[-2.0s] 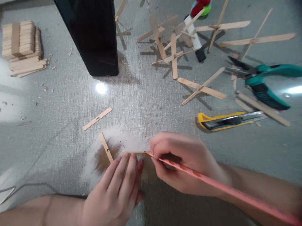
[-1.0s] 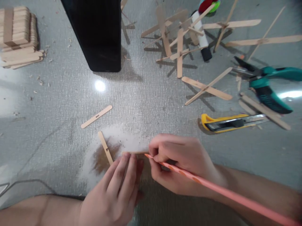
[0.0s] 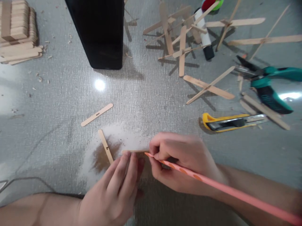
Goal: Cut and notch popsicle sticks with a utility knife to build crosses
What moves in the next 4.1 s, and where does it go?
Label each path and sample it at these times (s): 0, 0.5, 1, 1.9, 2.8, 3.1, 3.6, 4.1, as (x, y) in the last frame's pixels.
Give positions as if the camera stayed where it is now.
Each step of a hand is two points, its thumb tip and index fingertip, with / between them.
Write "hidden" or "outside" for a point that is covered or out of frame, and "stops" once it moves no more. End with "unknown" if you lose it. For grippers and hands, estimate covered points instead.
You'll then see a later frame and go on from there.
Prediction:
right hand: (154, 156)/(164, 166) (154, 155)/(164, 165) (155, 155)/(164, 166) (152, 155)/(160, 167) (151, 153)/(158, 164) (152, 154)/(160, 165) stops

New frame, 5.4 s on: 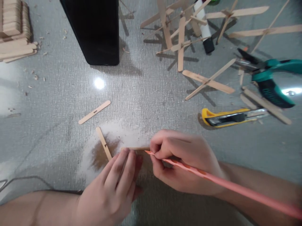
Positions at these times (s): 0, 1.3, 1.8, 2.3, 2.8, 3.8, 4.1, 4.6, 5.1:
pink pencil: (219, 181) (217, 179) (216, 178) (223, 181) (221, 182) (212, 187) (210, 187) (216, 181) (219, 181)
clear plastic ruler: (143, 163) (143, 162) (143, 163) (144, 162) (144, 163) (142, 163) (142, 163) (143, 163) (138, 170)
right hand: (155, 155)/(165, 166) (154, 153)/(164, 164) (155, 154)/(164, 164) (155, 155)/(162, 164) (154, 155)/(162, 165) (149, 155)/(156, 167) (148, 153)/(154, 166) (150, 154)/(159, 164) (156, 157)/(161, 166)

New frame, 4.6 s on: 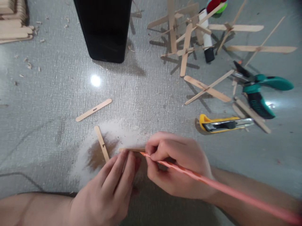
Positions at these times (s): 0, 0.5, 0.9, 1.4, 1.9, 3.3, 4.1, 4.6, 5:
pink pencil: (217, 186) (220, 186) (220, 190) (214, 189) (200, 188) (185, 180) (186, 181) stops
clear plastic ruler: (142, 164) (135, 172) (133, 171) stops
left hand: (137, 184)/(135, 164) (135, 181)/(132, 166) (128, 177)/(133, 166) stops
right hand: (151, 156)/(160, 167) (156, 159)/(163, 169) (157, 159)/(162, 170) (156, 159)/(162, 170) (154, 158)/(159, 172) (150, 156)/(158, 170) stops

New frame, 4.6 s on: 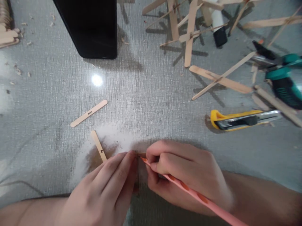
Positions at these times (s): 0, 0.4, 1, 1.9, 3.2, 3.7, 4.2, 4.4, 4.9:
pink pencil: (196, 195) (197, 194) (201, 197) (241, 197) (221, 214) (183, 205) (180, 204) stops
clear plastic ruler: (135, 178) (135, 177) (135, 177) (137, 175) (139, 169) (141, 170) (139, 163) stops
wooden popsicle stick: (139, 155) (139, 155) (139, 155) (139, 155) (139, 155) (139, 156) (135, 149) stops
left hand: (131, 186)/(135, 168) (130, 186)/(135, 168) (131, 186)/(135, 168) (127, 187)/(135, 168) (127, 176)/(133, 164) (127, 185)/(134, 168) (125, 185)/(133, 159) (124, 181)/(133, 160) (126, 174)/(134, 161)
right hand: (153, 160)/(161, 178) (152, 160)/(161, 178) (156, 164)/(163, 181) (156, 163)/(162, 173) (160, 169)/(152, 175) (166, 182)/(151, 170) (161, 175)/(145, 161) (161, 174)/(145, 161) (159, 170)/(145, 159)

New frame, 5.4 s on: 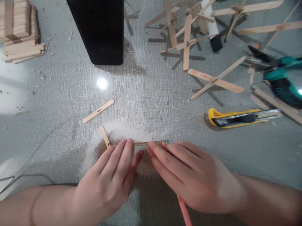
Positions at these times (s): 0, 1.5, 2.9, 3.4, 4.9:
pink pencil: (178, 190) (179, 188) (178, 187) (178, 188) (219, 179)
left hand: (133, 167)/(141, 152) (132, 170)/(140, 156) (136, 174)/(140, 156) (135, 174)/(140, 155) (139, 192)/(141, 158)
right hand: (162, 164)/(150, 156) (164, 165)/(149, 156) (165, 165)/(150, 156) (164, 165)/(150, 156) (154, 149)/(158, 159)

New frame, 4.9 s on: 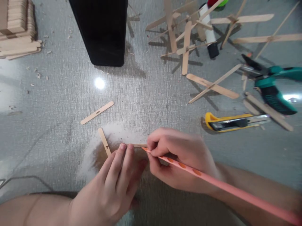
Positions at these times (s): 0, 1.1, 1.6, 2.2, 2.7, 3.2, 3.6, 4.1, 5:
pink pencil: (218, 184) (213, 181) (213, 178) (210, 183) (214, 180) (217, 180) (215, 176) (216, 171) (214, 175)
left hand: (137, 195)/(140, 160) (138, 197)/(138, 158) (139, 203)/(138, 158) (139, 206)/(137, 158) (141, 205)/(137, 158) (140, 206)/(137, 158) (142, 205)/(137, 157) (144, 205)/(138, 157) (146, 202)/(137, 157)
right hand: (154, 152)/(158, 163) (149, 151)/(155, 160) (149, 150)/(158, 161) (151, 151)/(158, 163) (152, 151)/(162, 162) (154, 152)/(164, 164) stops

